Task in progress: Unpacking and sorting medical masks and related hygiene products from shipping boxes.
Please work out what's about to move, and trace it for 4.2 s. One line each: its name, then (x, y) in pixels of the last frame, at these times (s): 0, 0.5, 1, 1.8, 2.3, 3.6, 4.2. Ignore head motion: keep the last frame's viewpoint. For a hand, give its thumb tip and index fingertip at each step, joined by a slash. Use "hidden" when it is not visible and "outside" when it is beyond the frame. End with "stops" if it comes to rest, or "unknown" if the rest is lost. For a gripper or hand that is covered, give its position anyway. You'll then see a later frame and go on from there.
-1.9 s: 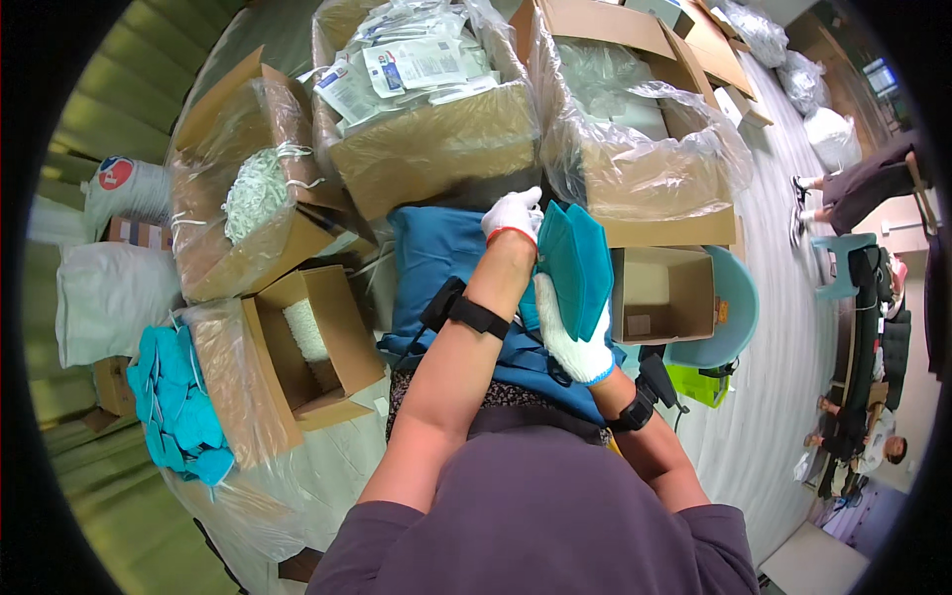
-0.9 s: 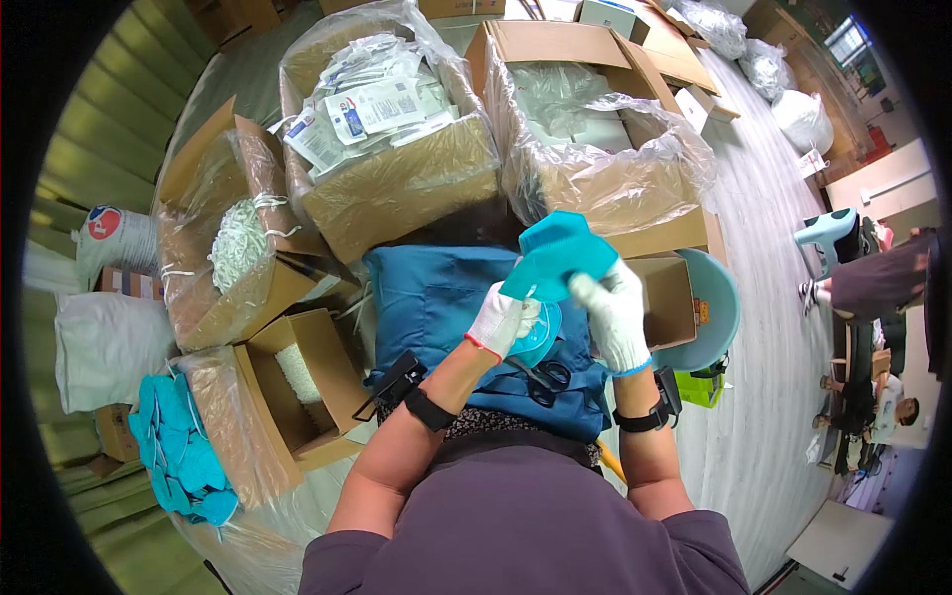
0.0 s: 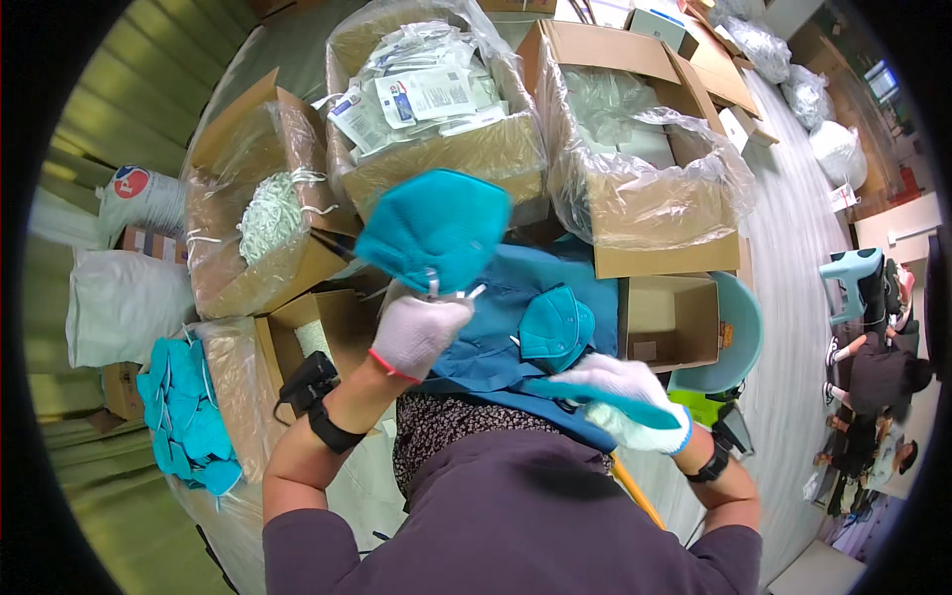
stack of teal masks: (433, 231) (537, 294) (580, 328) (613, 307) (490, 301) (411, 311) (432, 318)
bunch of white elastic straps: (454, 289) (471, 317) (492, 352) (479, 322) (451, 342) (473, 333) (473, 333)
left hand: (465, 302)/(467, 294) (544, 338)/(550, 307) (518, 337)/(515, 378) (432, 287)/(442, 308) (436, 316)/(445, 306) (397, 332)/(392, 309) (415, 330)/(422, 316)
right hand: (583, 413)/(565, 388) (545, 320)/(537, 285) (567, 367)/(550, 320) (603, 327)/(603, 316) (487, 315)/(473, 311) (572, 323)/(588, 306) (589, 320)/(593, 308)

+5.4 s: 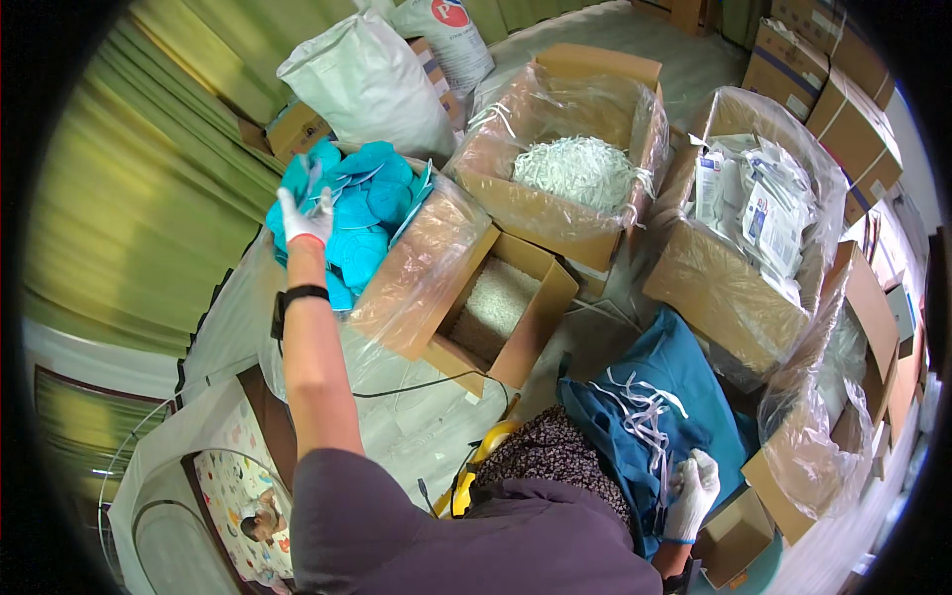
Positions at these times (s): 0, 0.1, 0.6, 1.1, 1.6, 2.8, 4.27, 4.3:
bunch of white elastic straps: (643, 409) (643, 409) (643, 409) (656, 436) (643, 415) (633, 411) (676, 424) (676, 421)
black-handled scissors: (651, 504) (651, 504) (651, 504) hidden hidden (664, 472) (677, 512) (677, 512)
left hand: (279, 189)/(313, 194) (295, 189)/(327, 197) (642, 377)/(647, 371) (686, 408)/(684, 403) (645, 424)/(649, 422) (634, 432)/(631, 429) (676, 432)/(659, 438) (677, 428)/(660, 435)
right hand: (692, 461)/(694, 455) (692, 465)/(694, 459) (704, 471)/(706, 467) (657, 470)/(664, 470) (655, 455)/(660, 456) (679, 470)/(683, 464) (662, 442)/(664, 438) (661, 439)/(664, 434)

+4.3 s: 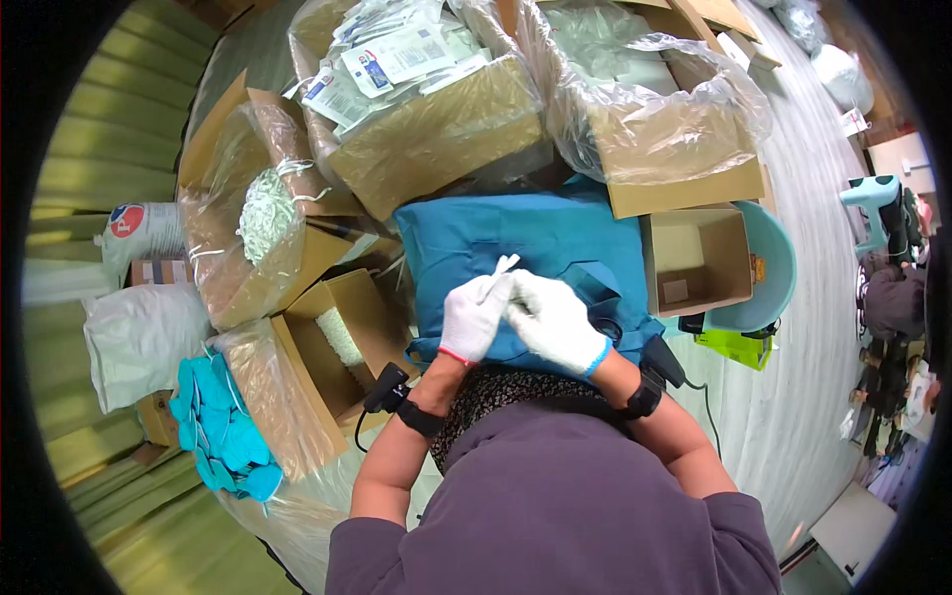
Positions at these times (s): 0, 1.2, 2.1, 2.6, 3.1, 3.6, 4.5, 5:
bunch of white elastic straps: (500, 275) hidden (469, 288) (429, 334) (439, 369) (247, 245) hidden hidden
black-handled scissors: (602, 327) hidden (540, 304) (540, 295) (539, 286) (538, 309) (573, 313) (579, 323)
left hand: (508, 278)/(509, 296) (495, 290)/(489, 299) (452, 255)/(453, 263) (382, 311)/(412, 312) (396, 350)/(418, 368) (190, 241)/(210, 226) (412, 276)/(407, 264) (523, 307)/(533, 272)
right hand: (504, 305)/(505, 295) (481, 281)/(497, 299) (543, 319)/(550, 342) (545, 221)/(503, 243) (385, 287)/(372, 295) (562, 295)/(551, 296) (604, 302)/(591, 301) (684, 322)/(681, 324)

